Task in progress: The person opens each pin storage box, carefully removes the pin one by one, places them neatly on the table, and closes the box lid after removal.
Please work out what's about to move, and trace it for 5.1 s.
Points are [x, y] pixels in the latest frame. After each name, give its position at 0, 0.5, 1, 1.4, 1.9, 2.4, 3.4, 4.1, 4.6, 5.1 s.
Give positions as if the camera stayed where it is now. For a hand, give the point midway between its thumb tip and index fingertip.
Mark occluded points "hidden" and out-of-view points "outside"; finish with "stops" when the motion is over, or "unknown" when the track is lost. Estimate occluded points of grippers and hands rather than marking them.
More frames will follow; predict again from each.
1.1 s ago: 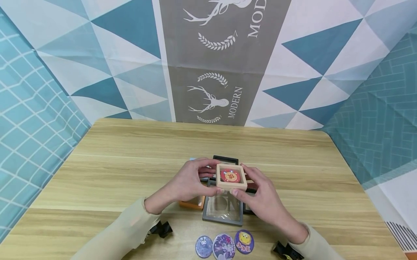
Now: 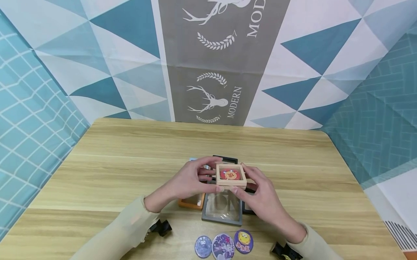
beige pin box: [231, 176] [225, 179] [224, 176] [228, 181] [223, 180] [221, 178] [224, 189] [228, 186] stops
red round pin: [230, 176] [225, 179] [224, 179] [229, 185] [237, 183] [250, 212] [253, 225] stops
left hand: [219, 177] [214, 168] [209, 167] [214, 175] [211, 172] [210, 170] [215, 178] [216, 189] [215, 192] [215, 195]
right hand: [233, 176] [228, 178] [226, 184] [225, 187] [239, 184] [246, 210] [242, 183] [234, 177] [232, 179] [232, 180]

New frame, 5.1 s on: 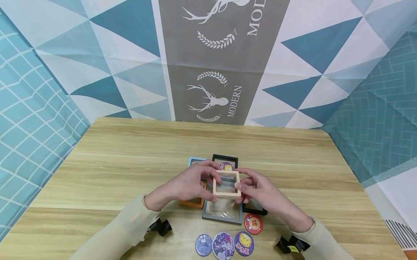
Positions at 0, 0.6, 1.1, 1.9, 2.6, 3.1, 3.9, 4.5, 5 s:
beige pin box: [227, 184] [232, 178] [252, 170] stops
left hand: [216, 194] [217, 183] [216, 179] [215, 178] [215, 177] [213, 171] [215, 174] [214, 169] [215, 170]
right hand: [232, 179] [240, 172] [258, 165] [257, 163] [230, 161] [237, 156] [233, 156] [232, 160] [232, 162]

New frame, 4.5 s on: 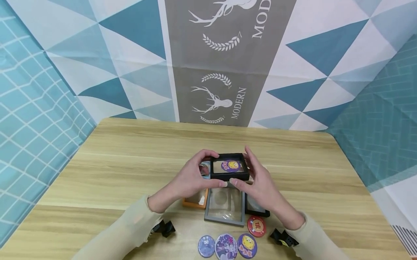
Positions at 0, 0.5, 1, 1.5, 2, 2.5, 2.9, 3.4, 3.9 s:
medium black pin box: [229, 168] [229, 167] [223, 171] [224, 174] [224, 173] [221, 171] [222, 172] [221, 172] [226, 178]
purple pin with yellow cartoon: [231, 166] [229, 166] [225, 173] [227, 178] [228, 182] [215, 220] [216, 231] stops
left hand: [218, 170] [219, 171] [211, 158] [212, 160] [211, 159] [208, 158] [209, 158] [209, 159] [212, 166]
right hand: [236, 162] [236, 163] [229, 172] [227, 178] [229, 183] [214, 216] [212, 227] [228, 208] [238, 170]

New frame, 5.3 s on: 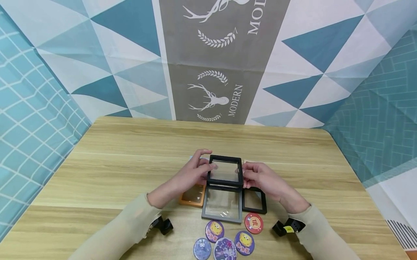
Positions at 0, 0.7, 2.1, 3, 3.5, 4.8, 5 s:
light blue pin box: [201, 173] [201, 173] [201, 173] [198, 167] [207, 160] [222, 166] [223, 165]
orange and dark green pin: hidden hidden hidden [198, 167] [206, 159] [222, 167] [223, 165]
left hand: [209, 160] [210, 160] [205, 161] [189, 175] [197, 167] [212, 171] [213, 172]
right hand: [236, 173] [237, 170] [235, 166] [243, 163] [238, 164] [224, 167] [226, 165]

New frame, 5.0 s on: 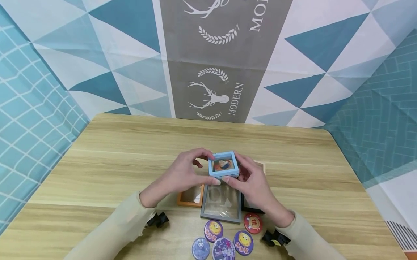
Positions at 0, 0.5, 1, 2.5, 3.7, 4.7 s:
light blue pin box: [223, 165] [221, 168] [216, 168] [213, 168] [215, 170] [221, 172]
orange and dark green pin: [223, 165] [220, 168] [216, 171] [199, 228] [194, 225] [194, 225]
left hand: [213, 172] [210, 168] [203, 154] [203, 156] [204, 162] [212, 162]
right hand: [226, 165] [223, 168] [220, 170] [199, 228] [234, 168] [228, 164]

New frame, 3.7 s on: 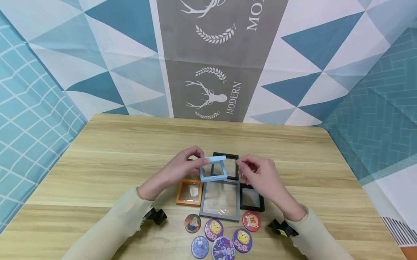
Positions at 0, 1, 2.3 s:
light blue pin box: [213, 169] [220, 170] [200, 159]
left hand: [202, 161] [210, 161] [190, 155]

